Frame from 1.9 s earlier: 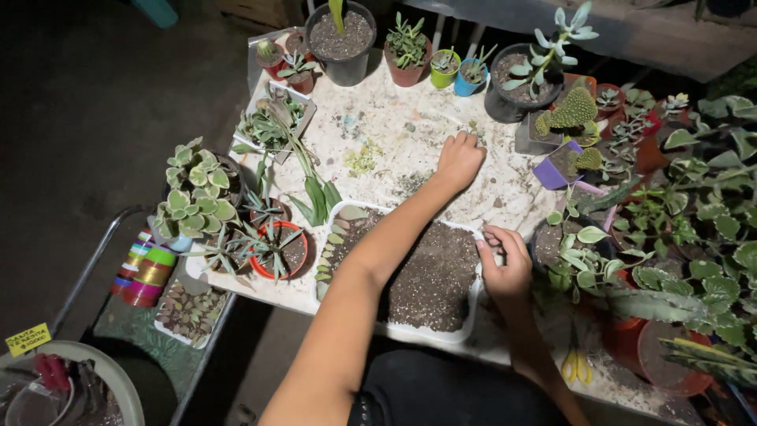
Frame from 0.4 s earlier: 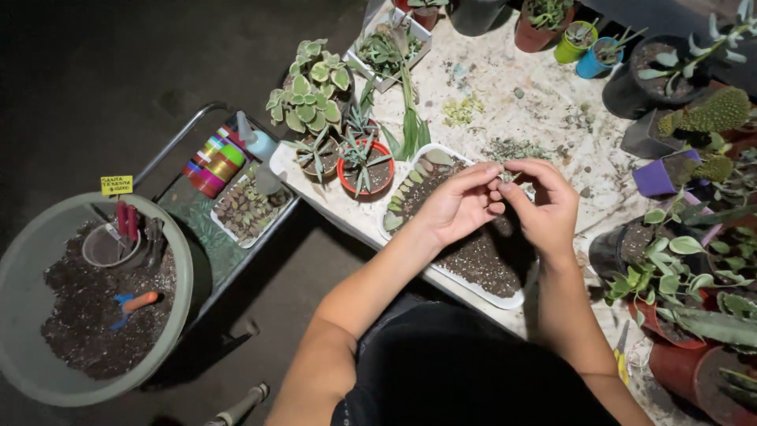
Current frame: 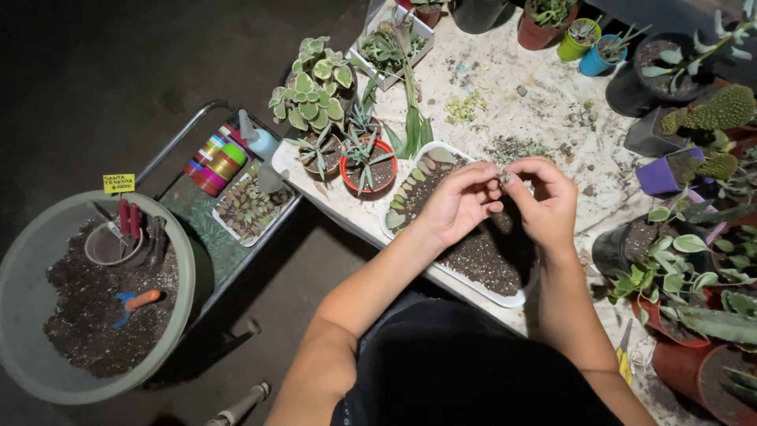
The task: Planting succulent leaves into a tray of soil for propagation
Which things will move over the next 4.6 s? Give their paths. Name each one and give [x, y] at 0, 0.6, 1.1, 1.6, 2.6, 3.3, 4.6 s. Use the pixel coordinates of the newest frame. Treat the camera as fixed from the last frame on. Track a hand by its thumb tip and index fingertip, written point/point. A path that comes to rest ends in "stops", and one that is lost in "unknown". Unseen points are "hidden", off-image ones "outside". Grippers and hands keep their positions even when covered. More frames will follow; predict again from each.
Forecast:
small green succulent leaf: [503, 175] [494, 172] [488, 173] [477, 175] [477, 187] [443, 203] [423, 219]
left hand: [495, 173]/[497, 171] [483, 172]/[489, 173] [479, 178]/[478, 164] [473, 179]/[475, 173] [476, 191]/[475, 181] [367, 208]/[367, 198] [359, 232]/[358, 222]
right hand: [506, 173]/[508, 168] [493, 176]/[497, 167] [492, 177]/[495, 169] [513, 175]/[519, 160] [477, 186]/[479, 181] [450, 204]/[451, 201] [426, 220]/[430, 222]

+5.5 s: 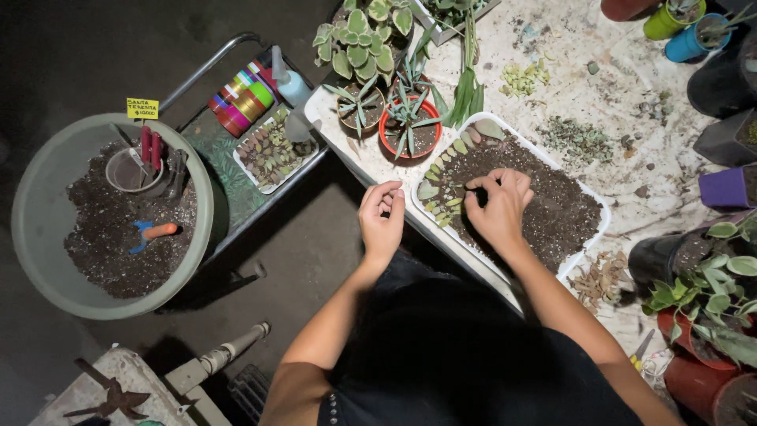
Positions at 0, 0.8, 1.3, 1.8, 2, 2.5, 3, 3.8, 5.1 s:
small green succulent leaf: [465, 191] [455, 190] [454, 190] [461, 213] stops
tiny grey-green succulent leaf: hidden hidden hidden hidden hidden hidden hidden [632, 138] [532, 169]
left hand: [399, 193]/[400, 184] [399, 192]/[400, 183] [399, 191]/[400, 182] [399, 193]/[401, 183] [404, 190]/[405, 182] [469, 193]/[471, 192] [477, 194]/[489, 184] [474, 190]/[484, 180] [528, 164]/[533, 156]
right hand: [470, 196]/[473, 192] [459, 194]/[461, 191] [458, 194]/[459, 191] [477, 189]/[475, 184] [501, 186]/[498, 177] [592, 176]/[597, 179] [648, 170]/[655, 156] [633, 139]/[634, 133] [554, 169]/[563, 148]

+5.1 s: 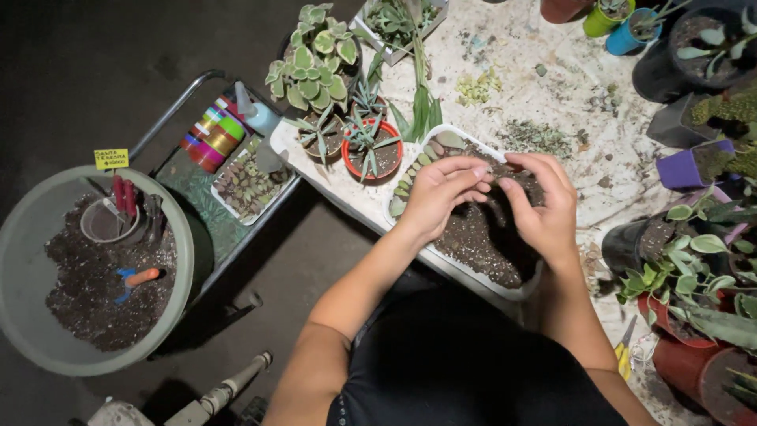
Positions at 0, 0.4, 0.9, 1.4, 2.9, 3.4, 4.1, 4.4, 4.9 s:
tiny grey-green succulent leaf: [487, 176] [407, 175] hidden hidden [423, 188] stops
left hand: [482, 173]/[487, 164] [404, 178]/[402, 173] [428, 195]/[427, 190] [427, 193]/[426, 192] [381, 216]/[383, 210] stops
right hand: [504, 176]/[508, 156] [514, 178]/[521, 158] [505, 181]/[511, 163] [514, 178]/[521, 160] [428, 195]/[425, 188] [434, 197]/[430, 184] stops

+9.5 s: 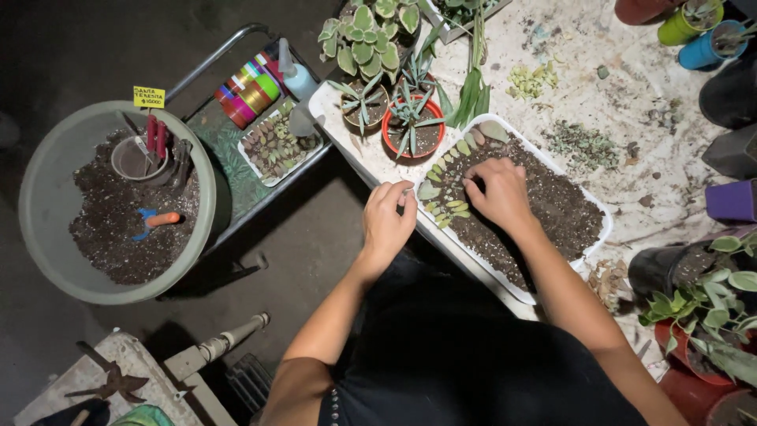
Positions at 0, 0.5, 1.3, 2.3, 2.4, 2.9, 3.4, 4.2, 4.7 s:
small pale succulent leaf: hidden hidden hidden [632, 151] [636, 151] [637, 156] [579, 176] [453, 143] [462, 163]
left hand: [411, 194]/[412, 188] [450, 190]/[449, 185] [555, 199]/[557, 192] [510, 185]/[512, 178] [510, 185]/[511, 178] [561, 176]/[568, 169] [572, 182]/[575, 169] [451, 145]/[451, 136] [458, 167]/[466, 161]
right hand: [467, 186]/[469, 181] [492, 182]/[492, 174] [620, 219]/[636, 211] [645, 152]/[651, 143] [642, 153]/[663, 140] [630, 171]/[648, 141] [580, 179]/[615, 156] [599, 185]/[633, 164] [599, 184]/[624, 162]

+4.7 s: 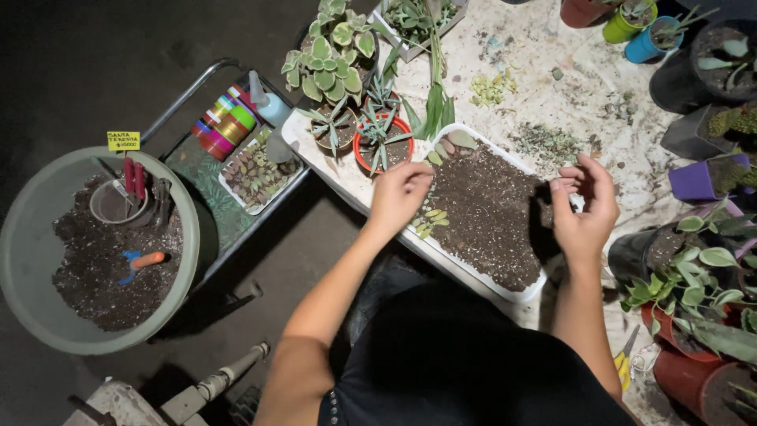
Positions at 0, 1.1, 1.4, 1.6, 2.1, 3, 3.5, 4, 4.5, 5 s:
small brownish succulent leaf: hidden [601, 151] [601, 151] [601, 151] [601, 151] [606, 154] [618, 152] [507, 163] [511, 170] [498, 165]
left hand: [428, 178]/[435, 171] [487, 153]/[484, 145] [485, 192]/[487, 170] [485, 189]/[489, 161] [483, 183]/[489, 156] [485, 188]/[491, 166] [475, 192]/[480, 171] [468, 195]/[474, 178] [475, 191]/[480, 177] [487, 181]/[492, 165]
right hand: [560, 180]/[579, 157] [565, 183]/[586, 163] [519, 178]/[517, 168] [502, 173]/[497, 161] [498, 173]/[494, 162] [597, 152]/[601, 155] [616, 152]/[616, 150] [497, 163]/[503, 165] [502, 172]/[509, 171] [496, 173]/[497, 169]

